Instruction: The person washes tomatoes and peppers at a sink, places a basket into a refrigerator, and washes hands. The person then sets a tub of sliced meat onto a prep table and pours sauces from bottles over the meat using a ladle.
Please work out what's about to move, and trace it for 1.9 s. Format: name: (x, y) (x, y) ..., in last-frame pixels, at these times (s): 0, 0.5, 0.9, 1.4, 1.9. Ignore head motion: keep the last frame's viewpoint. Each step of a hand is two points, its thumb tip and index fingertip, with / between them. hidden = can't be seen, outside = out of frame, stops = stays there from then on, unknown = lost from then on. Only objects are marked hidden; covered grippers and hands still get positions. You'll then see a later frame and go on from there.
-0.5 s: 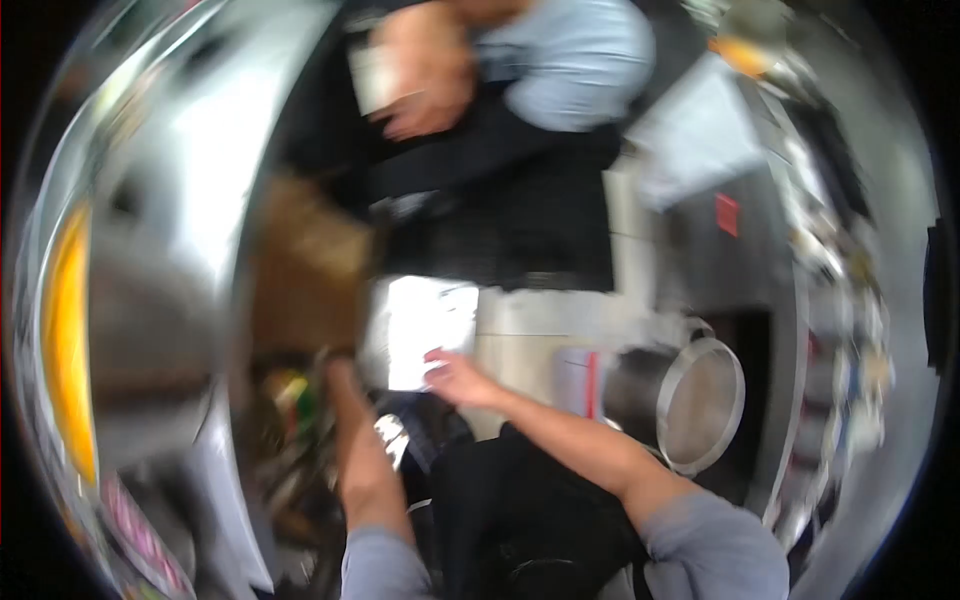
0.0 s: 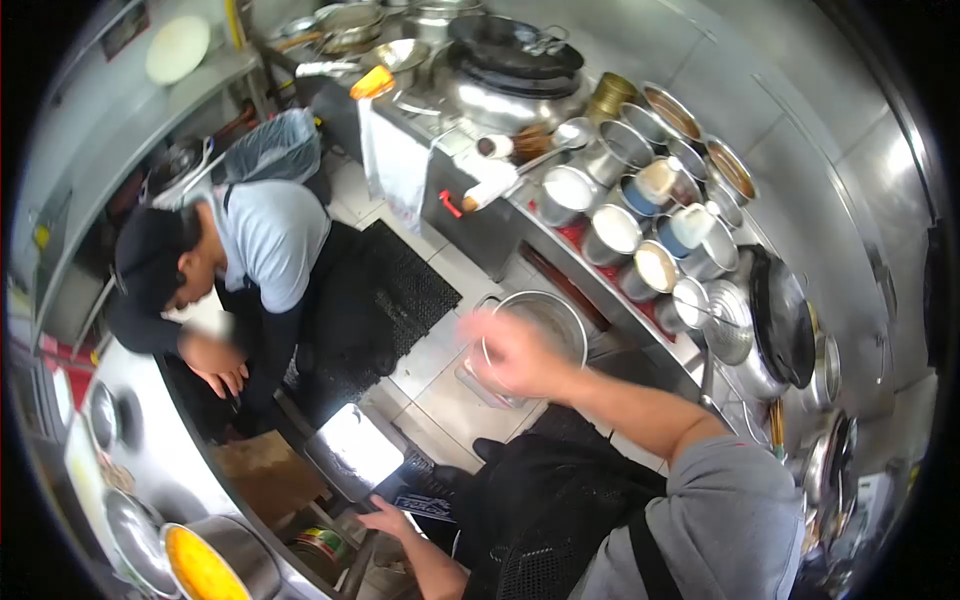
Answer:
dark sauce bottle with blue label and white cap: (650, 187) (676, 180) (685, 177) (808, 151) outside
left hand: (372, 493)/(351, 514) (468, 490)/(427, 495) (586, 406)/(551, 395) (766, 199)/(739, 131) (761, 597)/outside
right hand: (482, 359)/(472, 339) (672, 190)/(665, 154) (675, 188)/(666, 161) (792, 166)/(776, 119) unknown

